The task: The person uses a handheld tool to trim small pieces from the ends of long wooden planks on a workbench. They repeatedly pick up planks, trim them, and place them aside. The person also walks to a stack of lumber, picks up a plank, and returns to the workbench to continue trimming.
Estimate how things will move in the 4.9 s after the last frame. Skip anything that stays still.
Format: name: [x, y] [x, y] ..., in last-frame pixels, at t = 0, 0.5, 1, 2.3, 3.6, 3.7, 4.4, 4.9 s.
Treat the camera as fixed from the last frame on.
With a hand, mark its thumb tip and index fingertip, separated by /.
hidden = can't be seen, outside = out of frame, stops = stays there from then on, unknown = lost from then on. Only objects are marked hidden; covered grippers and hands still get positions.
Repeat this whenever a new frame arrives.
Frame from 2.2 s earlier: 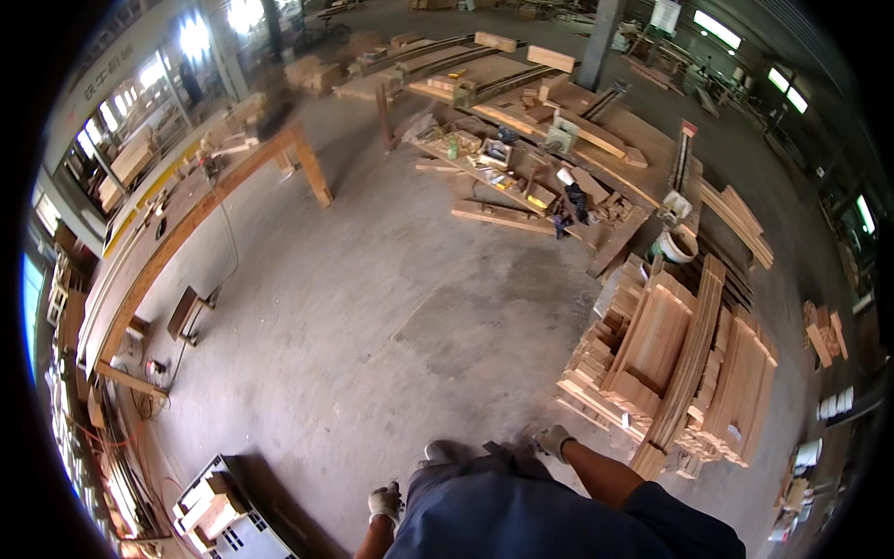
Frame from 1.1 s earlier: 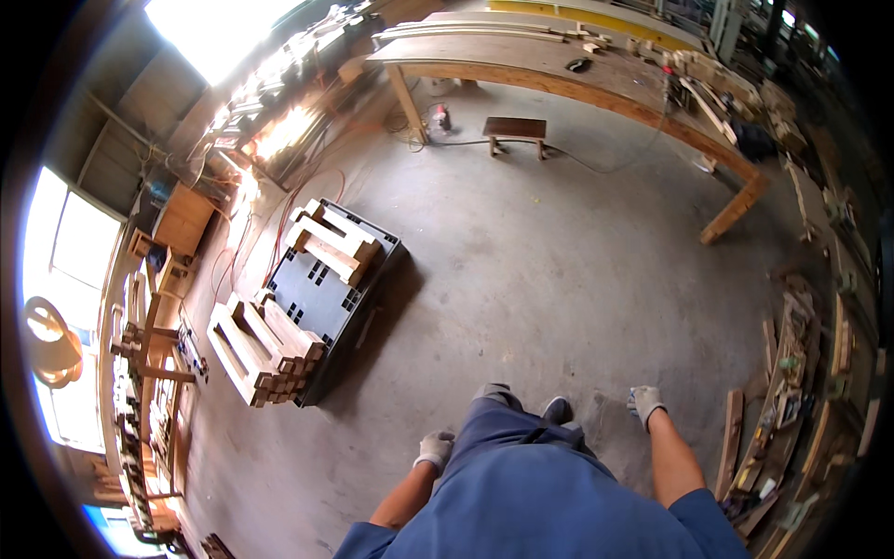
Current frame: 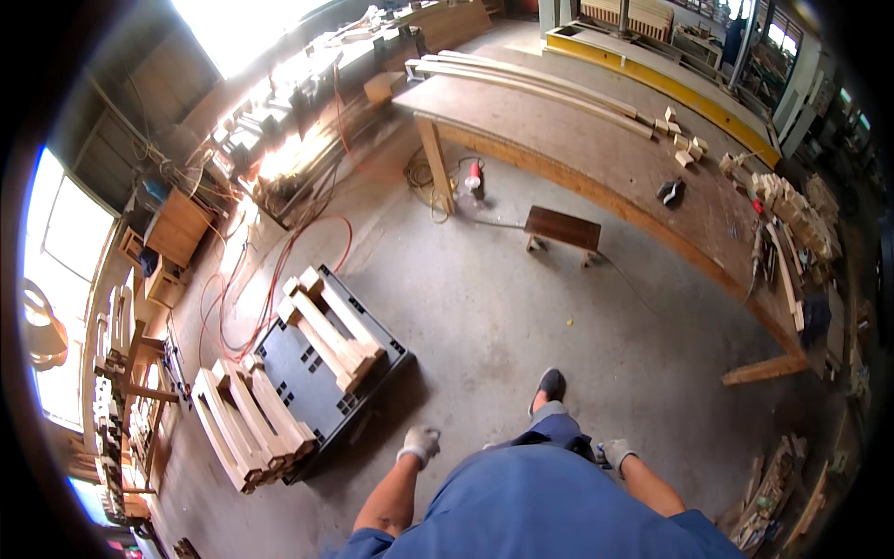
black-handled pliers: [672, 191] [672, 191] [672, 191] [672, 191] [673, 198] [673, 195] [600, 153] [597, 159]
long notched wooden plank: [545, 91] [545, 91] [545, 91] [545, 91] [547, 113] [547, 111] [534, 113] [524, 119]
left hand: [436, 438]/[439, 441] [452, 414]/[449, 415] [456, 315]/[455, 319] [522, 128]/[520, 130] [535, 126]/[536, 120] [536, 125]/[539, 120] [539, 134]/[537, 132] [545, 144]/[548, 143]
right hand: [598, 443]/[595, 448] [596, 320]/[595, 324] [603, 275]/[602, 280] [580, 193]/[612, 192] [657, 217]/[676, 226] [654, 213]/[671, 223] [598, 173]/[592, 178] [589, 182]/[585, 187]

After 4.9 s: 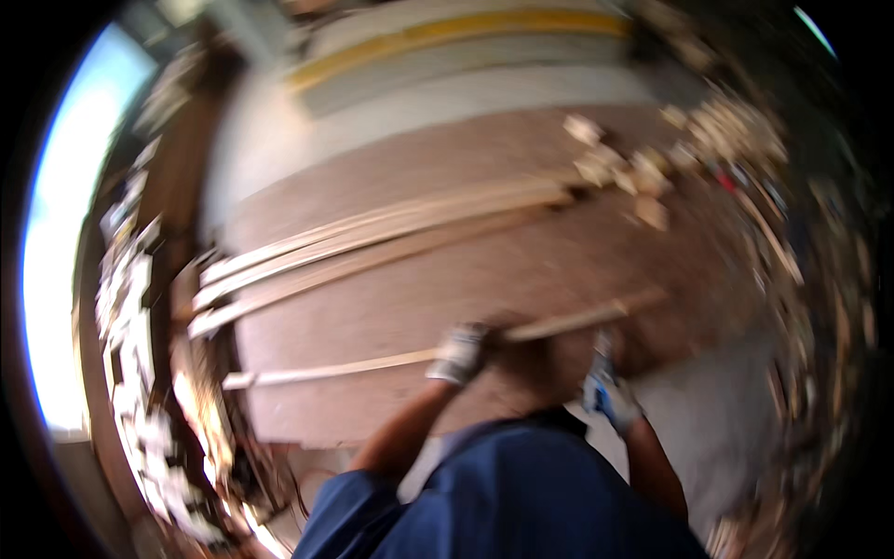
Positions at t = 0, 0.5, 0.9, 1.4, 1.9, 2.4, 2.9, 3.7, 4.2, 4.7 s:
black-handled pliers: [602, 366] [632, 348] [627, 350] [630, 359] [626, 360] [615, 370] [622, 375] [611, 399] [622, 379] [623, 379]
long notched wooden plank: [447, 352] [418, 347] [410, 347] [417, 347] [430, 350] [445, 352] [445, 350] [498, 365] [512, 365] [513, 364]
left hand: [493, 348]/[491, 337] [518, 333]/[515, 312] [518, 328]/[515, 313] [516, 335]/[515, 313] [514, 340]/[511, 312] [504, 348]/[501, 316] [512, 343]/[505, 318] [504, 371]/[505, 358] [537, 370]/[545, 351] [538, 369]/[545, 352]
right hand: [597, 384]/[592, 388] [623, 370]/[635, 347] [611, 350]/[620, 347] [624, 377]/[624, 376] [624, 364]/[627, 370] [609, 375]/[609, 383] [615, 377]/[612, 385] [598, 408]/[585, 410] [609, 390]/[595, 390] [606, 392]/[601, 392]

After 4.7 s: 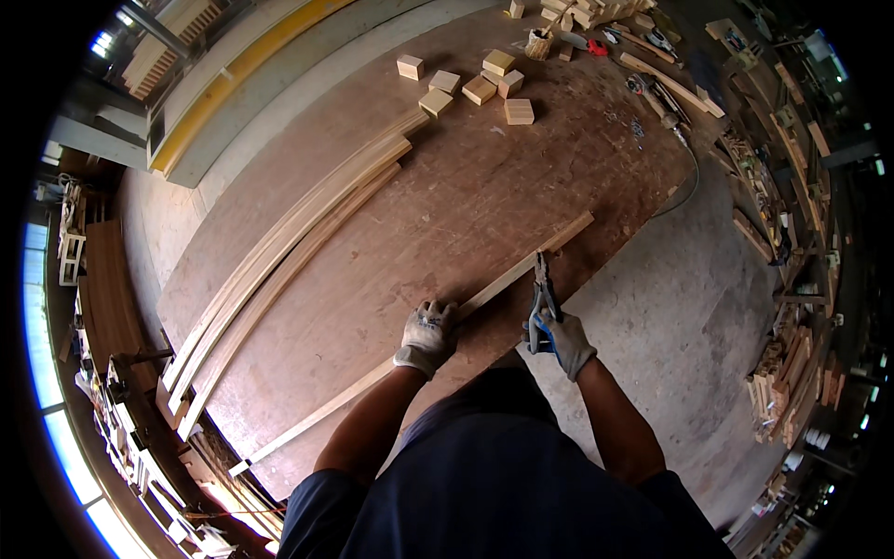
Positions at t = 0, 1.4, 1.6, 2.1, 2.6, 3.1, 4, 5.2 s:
black-handled pliers: [542, 298] [542, 299] [542, 298] [537, 307] [530, 303] [559, 304] [561, 282] [550, 310]
long notched wooden plank: [419, 340] [419, 341] [419, 341] [426, 344] [426, 344] [424, 347] [419, 337] [361, 378]
left hand: [457, 327]/[455, 306] [456, 325]/[455, 306] [456, 325]/[455, 305] [456, 332]/[459, 305] [456, 334]/[460, 305] [457, 328]/[462, 305] [454, 322]/[459, 305] [430, 337]/[430, 318]
right hand: [539, 314]/[535, 316] [540, 309]/[533, 320] [539, 308]/[532, 317] [533, 315]/[514, 313] [524, 306]/[508, 304] [551, 323]/[546, 330] [586, 296]/[589, 283] [552, 331]/[555, 339]

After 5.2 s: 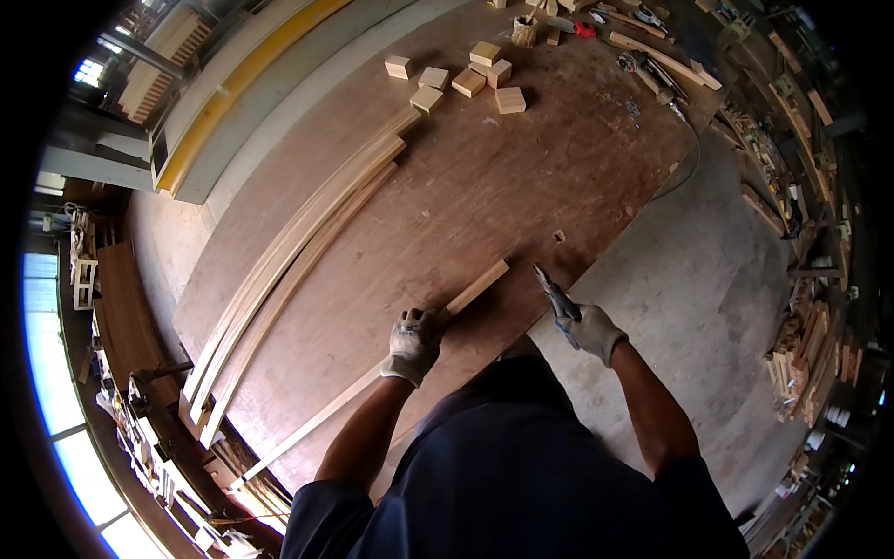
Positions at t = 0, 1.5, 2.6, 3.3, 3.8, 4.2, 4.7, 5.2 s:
black-handled pliers: [557, 296] [538, 291] [580, 288] [590, 362] [587, 360] [587, 360] [576, 354] [581, 355]
long notched wooden plank: [373, 375] [375, 370] [395, 348] [464, 319] [506, 289] [527, 254] [62, 244] [370, 313]
left hand: [439, 331]/[438, 312] [437, 331]/[441, 316] [427, 343]/[413, 318] [435, 359]/[427, 349] [462, 341]/[447, 331] [455, 345]/[447, 345] [100, 267]/[127, 163] [329, 341]/[324, 315]
right hand: [561, 318]/[565, 325] [535, 307]/[544, 320] [575, 298]/[570, 308] [586, 375]/[592, 381] [580, 372]/[586, 378] stops

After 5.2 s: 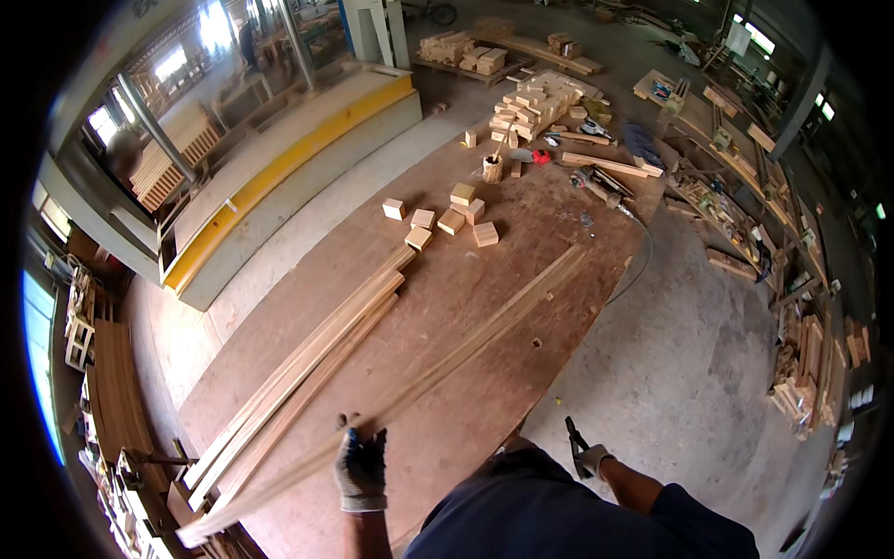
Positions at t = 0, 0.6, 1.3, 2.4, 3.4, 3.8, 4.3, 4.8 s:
black-handled pliers: [577, 444] [575, 436] [551, 399] [523, 402] [528, 400] [530, 399] [538, 397] [536, 388]
long notched wooden plank: [384, 415] [419, 440] [421, 420] [420, 445] stops
left hand: [349, 436]/[343, 416] [386, 451]/[398, 466] [434, 420]/[422, 406] [458, 428]/[449, 414] [462, 423]/[458, 408] stops
right hand: [574, 458]/[582, 461] [575, 450]/[577, 458] [554, 417]/[549, 425] [526, 418]/[525, 429] [529, 415]/[531, 425] [530, 408]/[526, 425] [542, 412]/[548, 415] [546, 403]/[558, 399]

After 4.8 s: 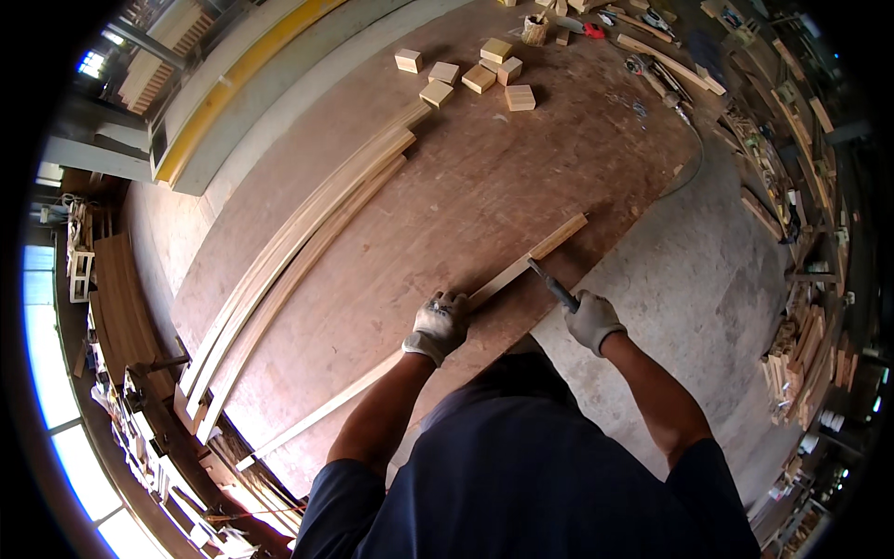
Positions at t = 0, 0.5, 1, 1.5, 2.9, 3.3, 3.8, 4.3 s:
black-handled pliers: [556, 288] [564, 283] [560, 274] [544, 307] [562, 292] [586, 315] [591, 290] [552, 289]
long notched wooden plank: [420, 338] [424, 341] [421, 338] [423, 342] [425, 342] [424, 340] [393, 356] [380, 367]
left hand: [467, 316]/[464, 298] [475, 318]/[461, 300] [473, 317]/[461, 299] [476, 315]/[463, 303] [471, 315]/[465, 307] [472, 314]/[464, 304] [441, 335]/[425, 324] [464, 327]/[448, 312]
right hand: [565, 307]/[578, 305] [583, 303]/[589, 300] [586, 283]/[591, 263] [546, 320]/[538, 331] [570, 307]/[570, 326] [599, 326]/[610, 331] [588, 302]/[588, 312] [559, 312]/[569, 315]

